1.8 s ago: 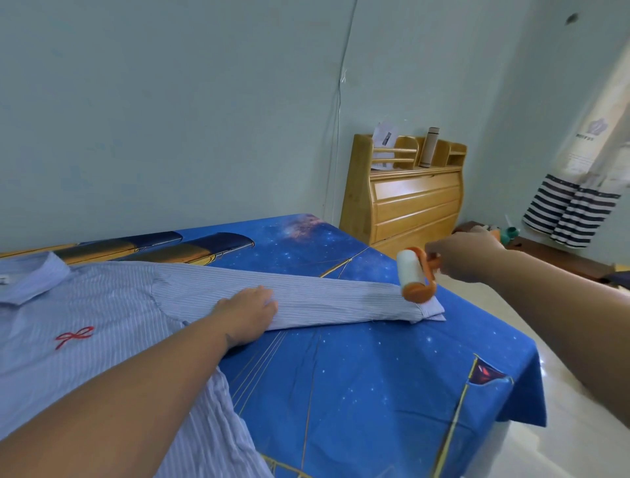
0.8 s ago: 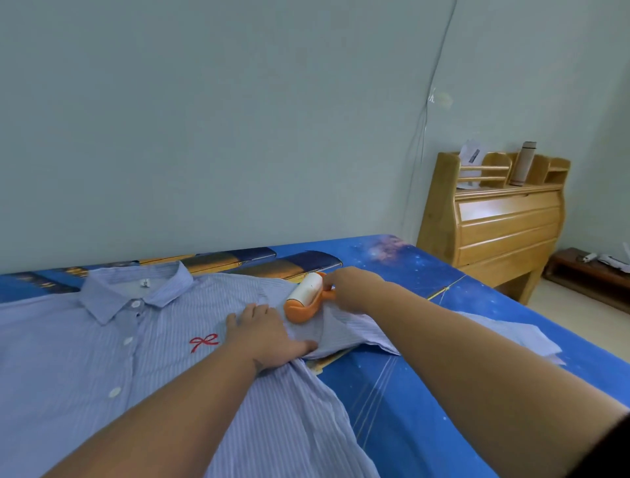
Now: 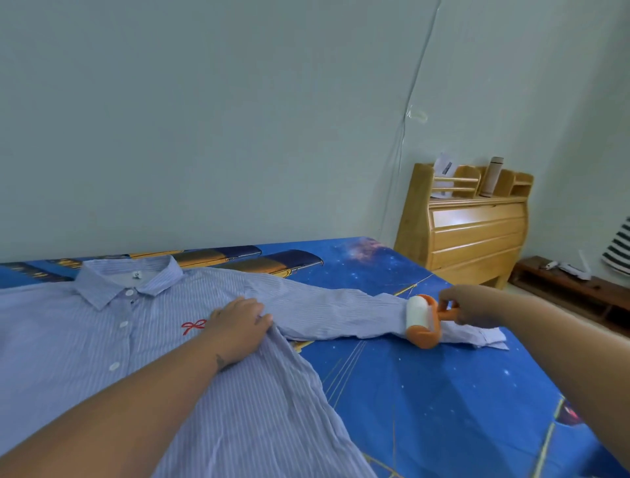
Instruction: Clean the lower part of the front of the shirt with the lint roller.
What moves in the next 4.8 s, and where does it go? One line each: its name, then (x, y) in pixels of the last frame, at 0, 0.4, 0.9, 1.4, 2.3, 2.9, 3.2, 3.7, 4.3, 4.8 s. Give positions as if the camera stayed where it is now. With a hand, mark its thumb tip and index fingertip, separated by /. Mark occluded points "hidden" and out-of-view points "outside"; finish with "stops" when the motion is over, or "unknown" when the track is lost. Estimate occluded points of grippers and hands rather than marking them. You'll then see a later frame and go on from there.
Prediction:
orange lint roller: (422, 320) (314, 283) (201, 331) (180, 326) (276, 398) (117, 432) (223, 417) (377, 395) outside outside
left hand: (269, 310)/(262, 321) (194, 319)/(207, 313) (134, 332)/(144, 327) (121, 344)/(136, 325) (108, 403)/(119, 401) (99, 434)/(108, 383) (95, 426)/(105, 385) (89, 447)/(110, 421) outside outside
right hand: (457, 317)/(442, 315) (339, 290)/(341, 286) (229, 323)/(228, 318) (210, 325)/(210, 319) (320, 383)/(296, 379) (175, 412)/(155, 396) (272, 408)/(249, 393) (429, 384)/(401, 381) outside outside

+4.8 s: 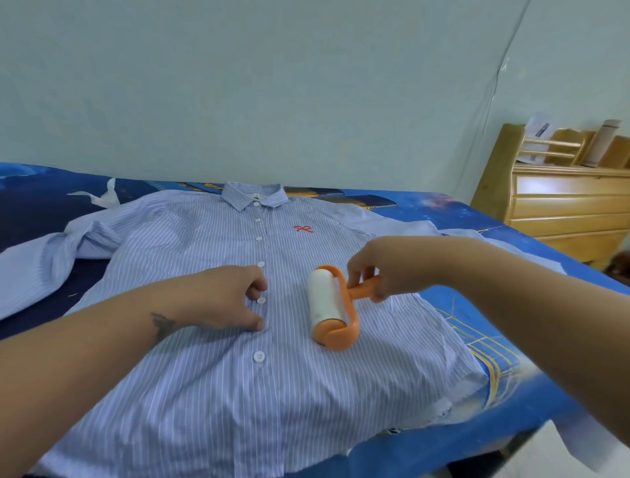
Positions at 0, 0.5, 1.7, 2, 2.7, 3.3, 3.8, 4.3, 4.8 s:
orange lint roller: (332, 306) (472, 299) (383, 355) (482, 352) (265, 347) (218, 366) (146, 376) (236, 326) (130, 316)
light blue striped shirt: (271, 291) (271, 291) (271, 291) (271, 291) (271, 291) (277, 286) (273, 274) (273, 289) (283, 304)
left hand: (268, 324)/(270, 288) (268, 320)/(272, 295) (262, 380)/(266, 350) (261, 377)/(265, 349) (155, 281)/(166, 289) (66, 297)/(55, 308) (43, 300)/(13, 315) (39, 286)/(20, 298) (75, 274)/(57, 288)
right hand: (371, 297)/(349, 289) (515, 281)/(483, 283) (429, 346)/(398, 332) (522, 334)/(493, 328) (309, 344)/(284, 328) (258, 355)/(244, 344) (192, 366)/(183, 351) (269, 331)/(259, 328) (165, 310)/(166, 301)

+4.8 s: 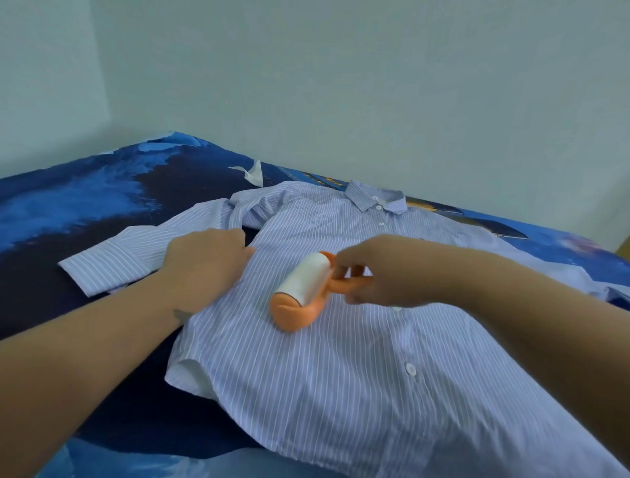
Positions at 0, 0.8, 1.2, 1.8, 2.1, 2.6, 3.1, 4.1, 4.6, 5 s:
orange lint roller: (304, 290) (386, 329) (325, 340) (199, 362) (329, 379) (418, 315) (372, 273) (293, 252) (438, 289) (356, 239)
light blue striped shirt: (389, 313) (388, 277) (343, 297) (394, 299) (390, 287) (379, 291) (347, 296) (381, 305) stops
left hand: (251, 238)/(233, 246) (253, 239)/(233, 247) (245, 251)/(219, 265) (226, 282)/(225, 267) (238, 285)/(227, 268) (251, 231)/(227, 253) (272, 207)/(251, 229) (281, 220)/(266, 227) (269, 208)/(261, 218) (272, 193)/(261, 211)
right hand: (337, 293)/(333, 284) (425, 334)/(415, 327) unknown

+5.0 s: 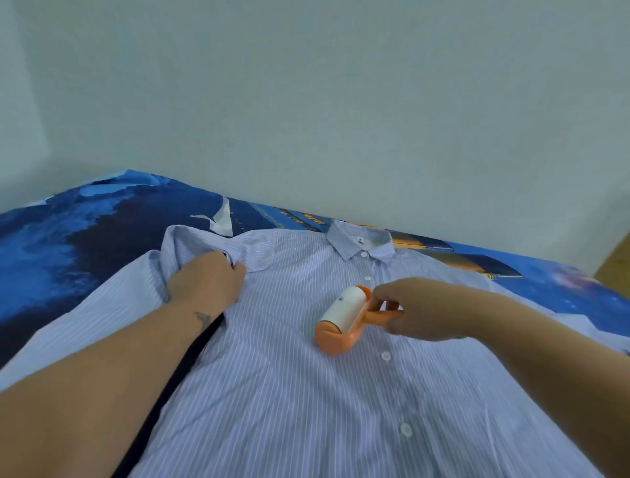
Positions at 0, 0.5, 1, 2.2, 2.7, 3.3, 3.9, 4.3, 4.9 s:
orange lint roller: (345, 318) (262, 274) (326, 305) (287, 256) (294, 259) (403, 314) (318, 249) (290, 227) (344, 264)
light blue striped shirt: (374, 360) (359, 350) (369, 357) (357, 324) (358, 326) (363, 330) (361, 314) (355, 308) (367, 321)
left hand: (240, 255)/(227, 277) (235, 245)/(226, 261) (222, 253)/(213, 270) (242, 263)/(244, 246) (240, 263)/(243, 248) (246, 254)/(246, 256) (276, 250)/(267, 233) (277, 251)/(269, 228) (271, 253)/(265, 238)
right hand: (372, 318)/(368, 317) (287, 273)/(290, 276) (360, 315)/(351, 308) (306, 259)/(303, 258) (310, 267)/(307, 262) (452, 322)/(416, 307) (339, 256)/(331, 253) (309, 239)/(305, 239) (367, 279)/(353, 267)

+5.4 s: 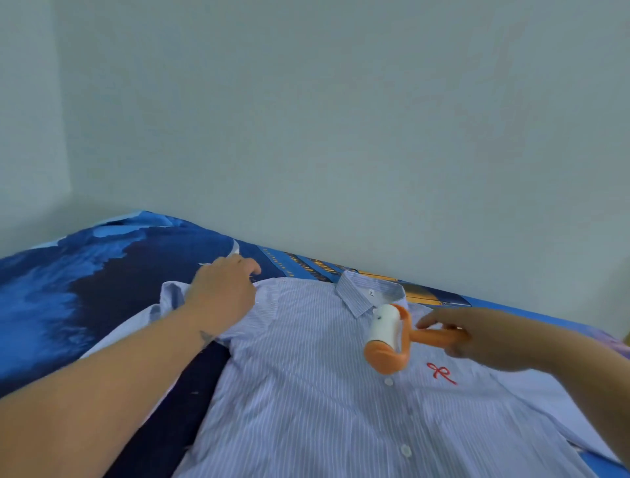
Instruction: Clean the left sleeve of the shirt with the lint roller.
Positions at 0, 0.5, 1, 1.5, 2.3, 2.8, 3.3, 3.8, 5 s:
orange lint roller: (388, 336) (262, 322) (201, 305) (289, 319) (252, 262) (271, 289) (266, 300) (284, 292) (224, 292)
light blue striped shirt: (384, 404) (374, 398) (340, 387) (370, 389) (355, 403) (358, 395) (359, 391) (368, 380) (327, 383)
left hand: (247, 276)/(258, 268) (182, 307)/(171, 333) (157, 312)/(163, 305) (162, 304)/(170, 321) (108, 267)/(108, 283) (153, 290)/(159, 279) (148, 294)/(162, 295) (151, 258)/(136, 266) (137, 319)/(154, 315)
right hand: (443, 347)/(413, 331) (312, 313)/(282, 308) (240, 300)/(222, 297) (333, 323)/(313, 318) (263, 296)/(263, 295) (295, 305)/(291, 310) (297, 299)/(284, 293) (318, 286)/(300, 285) (264, 286)/(251, 291)

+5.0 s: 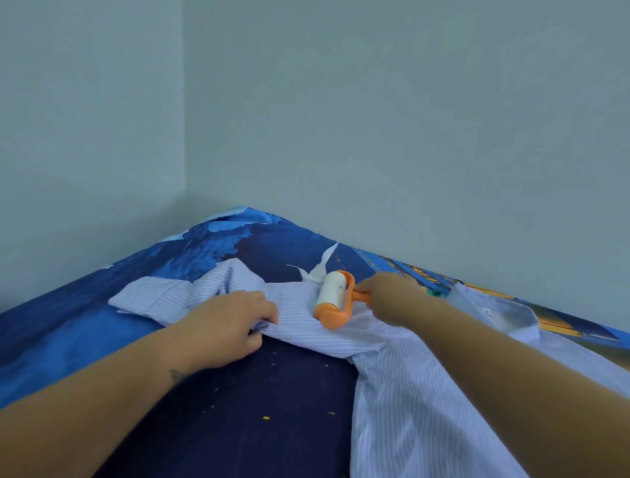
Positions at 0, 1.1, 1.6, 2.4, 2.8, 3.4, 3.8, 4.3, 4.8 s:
orange lint roller: (335, 299) (356, 336) (244, 315) (267, 301) (251, 315) (86, 313) (52, 315) (175, 313) (331, 312)
light blue striped shirt: (458, 419) (490, 425) (420, 416) (416, 438) (400, 430) (362, 317) (365, 319) (385, 447) (471, 432)
left hand: (266, 323)/(280, 319) (173, 309)/(197, 305) (133, 283)/(126, 282) (54, 274)/(56, 256) (13, 308)/(16, 294) outside outside/(25, 300) outside/(4, 318) (94, 296)/(116, 285)
right hand: (378, 297)/(362, 300) (394, 335)/(371, 322) (283, 313)/(274, 313) (308, 290)/(289, 292) (291, 295)/(267, 295) (145, 294)/(123, 294) (116, 297)/(94, 292) (218, 296)/(197, 297) (373, 286)/(350, 301)

